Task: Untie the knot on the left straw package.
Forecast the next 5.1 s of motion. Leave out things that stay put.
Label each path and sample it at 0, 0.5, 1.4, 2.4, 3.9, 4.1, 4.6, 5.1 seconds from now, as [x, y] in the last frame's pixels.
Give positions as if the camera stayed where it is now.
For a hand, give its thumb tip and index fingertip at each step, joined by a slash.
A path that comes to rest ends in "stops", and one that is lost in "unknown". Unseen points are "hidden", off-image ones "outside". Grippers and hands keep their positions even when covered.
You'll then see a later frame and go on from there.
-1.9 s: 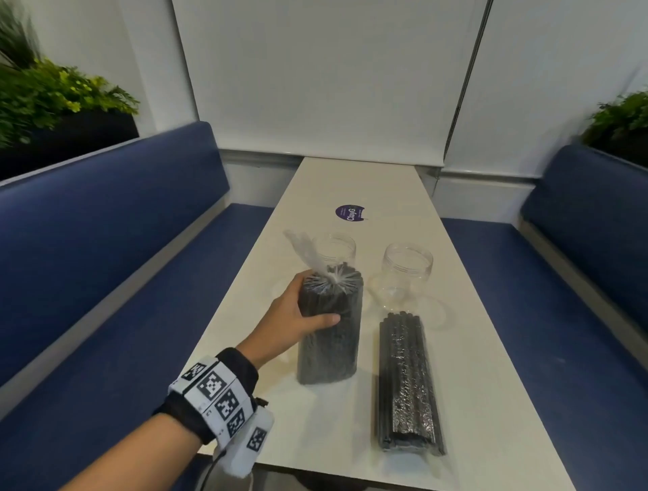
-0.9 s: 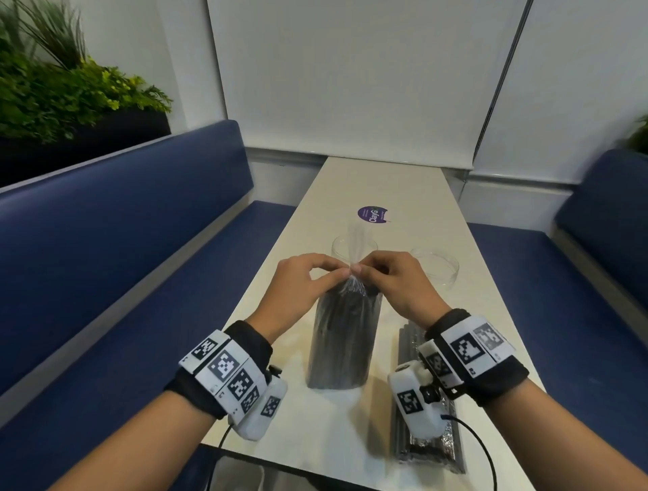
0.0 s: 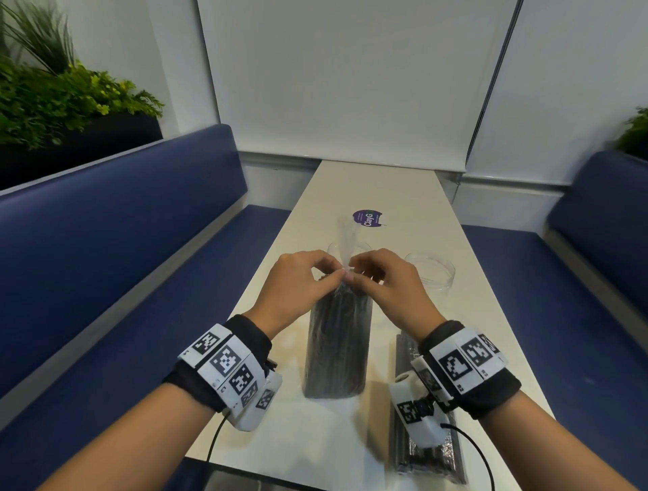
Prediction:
left hand: [345, 269]/[343, 266] [340, 268]/[343, 271] [336, 265]/[340, 268] [344, 280]/[341, 269] [338, 274]/[330, 271] [341, 272]/[333, 272] [346, 272]/[338, 269] [339, 265]/[335, 262]
right hand: [348, 269]/[347, 265] [351, 268]/[348, 270] [347, 279]/[348, 279] [349, 267]/[347, 275] [340, 260]/[341, 265] [344, 259]/[343, 263] [348, 257]/[351, 263] [348, 256]/[347, 257]

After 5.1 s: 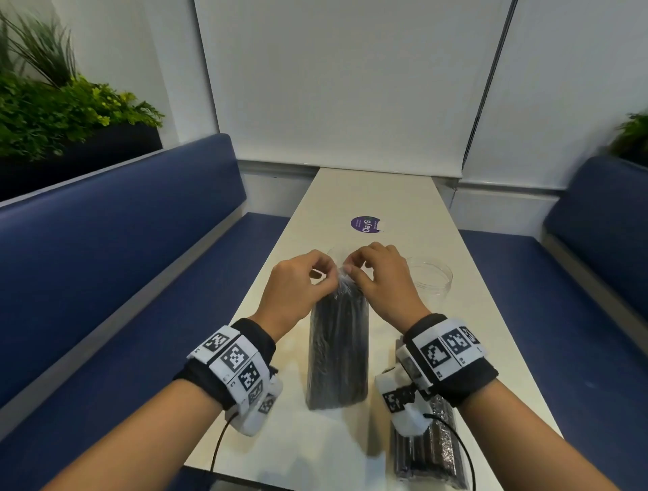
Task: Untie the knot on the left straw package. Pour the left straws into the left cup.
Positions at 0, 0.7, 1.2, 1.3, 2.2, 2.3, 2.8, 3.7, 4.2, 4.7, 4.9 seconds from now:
bundle of black straws: [338, 344] [340, 344] [338, 338] [337, 338] [337, 336] [336, 337] [334, 334] [335, 327] [342, 326] stops
clear plastic bag: [338, 339] [340, 339] [338, 332] [338, 332] [337, 331] [336, 332] [334, 329] [335, 322] [342, 321] stops
left hand: [337, 270]/[333, 268] [343, 268]/[341, 259] [339, 263]/[332, 264] [334, 263]/[330, 262] [336, 266]/[329, 266] [340, 266]/[333, 261] [336, 261]/[332, 260] [342, 254]/[340, 256] [333, 235]/[336, 215] [323, 213]/[299, 188] [340, 287]/[296, 240]
right hand: [346, 262]/[345, 262] [346, 261]/[349, 267] [347, 254]/[349, 258] [345, 255]/[347, 260] [343, 257]/[346, 263] [343, 255]/[346, 260] [344, 257]/[347, 262] [350, 246]/[351, 250] [355, 253]/[354, 253] [331, 297]/[353, 251] [330, 301]/[366, 253]

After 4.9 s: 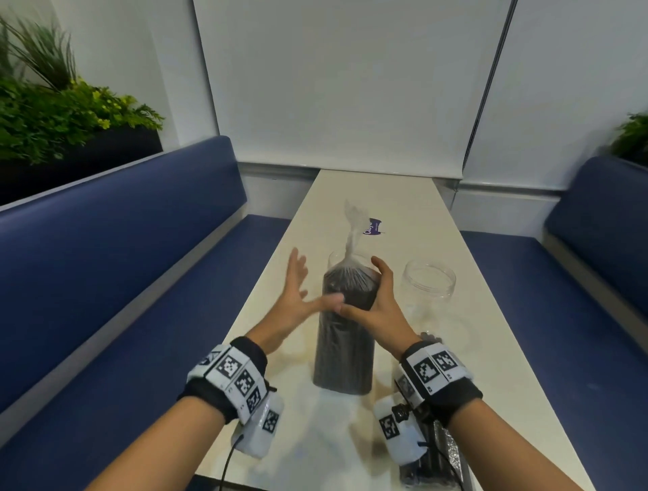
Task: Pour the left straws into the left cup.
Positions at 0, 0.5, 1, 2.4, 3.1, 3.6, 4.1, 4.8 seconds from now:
bundle of black straws: [346, 330] [334, 322] [330, 319] [335, 307] [339, 272] [360, 206] stops
clear plastic bag: [346, 325] [335, 318] [333, 310] [334, 343] [341, 276] [366, 200] [363, 196] [367, 189]
left hand: [344, 291]/[299, 243] [351, 344]/[328, 308] [349, 315]/[325, 269] [343, 341]/[331, 310] [350, 230]/[360, 249] [341, 241]/[350, 246] [344, 231]/[349, 239] [344, 228]/[352, 223]
right hand: [334, 306]/[369, 257] [326, 357]/[346, 312] [325, 327]/[346, 274] [323, 333]/[341, 311] [342, 273]/[342, 228] [358, 236]/[355, 215] [347, 223]/[350, 207] [342, 212]/[351, 199]

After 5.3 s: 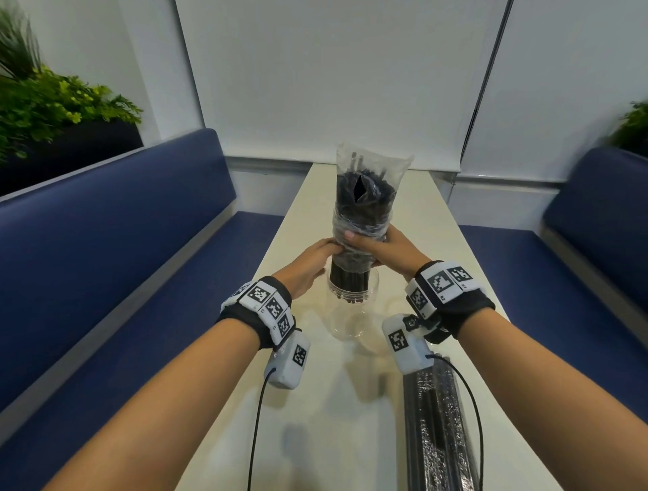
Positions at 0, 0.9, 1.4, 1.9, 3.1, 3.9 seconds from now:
bundle of black straws: [357, 233] [355, 233] [350, 282] stops
clear plastic bag: [362, 205] [358, 204] [353, 220] [357, 197] [297, 338] [359, 362]
left hand: [342, 251]/[343, 243] [371, 285]/[360, 248] [367, 281]/[344, 242] [350, 213]/[351, 208] [282, 325]/[274, 308] [325, 329]/[303, 272]
right hand: [339, 232]/[346, 217] [348, 236]/[353, 221] [347, 251]/[355, 234] [358, 206]/[367, 192] [321, 330]/[325, 309] [365, 313]/[398, 261]

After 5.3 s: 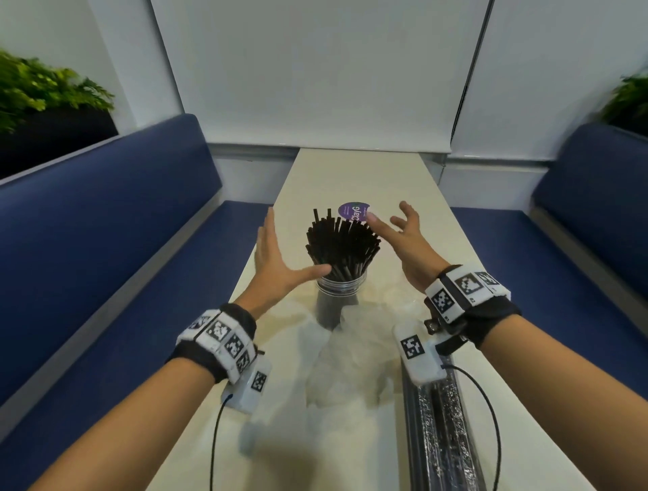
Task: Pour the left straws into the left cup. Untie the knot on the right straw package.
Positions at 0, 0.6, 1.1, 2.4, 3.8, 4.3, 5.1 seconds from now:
bundle of black straws: [340, 266] [340, 266] [344, 254] [354, 263] stops
wrapped package of black straws: [440, 425] [440, 425] [440, 425] [440, 425] [398, 369] stops
left hand: [332, 267]/[273, 209] [345, 245]/[285, 203] [349, 285]/[341, 241] [317, 275]/[278, 220] [404, 304]/[398, 293] [392, 296]/[391, 291] [382, 294]/[385, 286]
right hand: [367, 216]/[398, 202] [354, 288]/[396, 234] [339, 267]/[374, 208] [370, 241]/[392, 219] [394, 370]/[417, 311] [402, 286]/[394, 285] [398, 288]/[398, 291]

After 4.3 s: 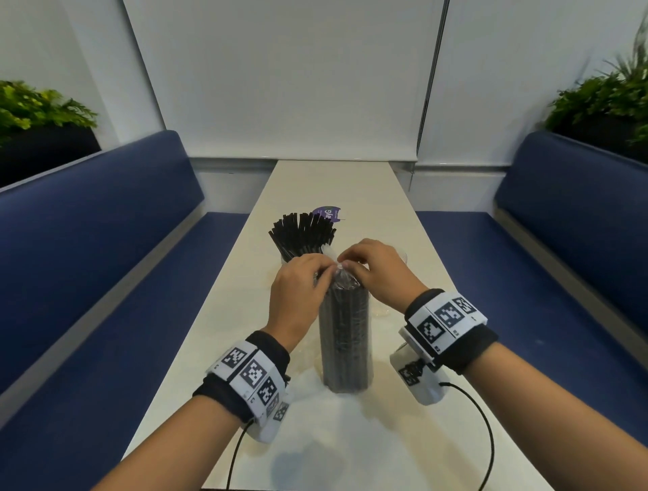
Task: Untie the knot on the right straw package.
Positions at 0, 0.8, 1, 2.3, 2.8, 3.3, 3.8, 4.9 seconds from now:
left hand: [335, 268]/[336, 265] [327, 266]/[330, 261] [332, 271]/[331, 264] [320, 269]/[326, 267] [324, 273]/[325, 265] [325, 272]/[326, 263] [317, 269]/[321, 255] [319, 268]/[324, 257]
right hand: [344, 260]/[339, 261] [339, 261]/[341, 264] [337, 260]/[340, 264] [329, 271]/[328, 265] [333, 265]/[334, 265] [329, 264]/[332, 264] [329, 261]/[326, 259] [337, 265]/[332, 258]

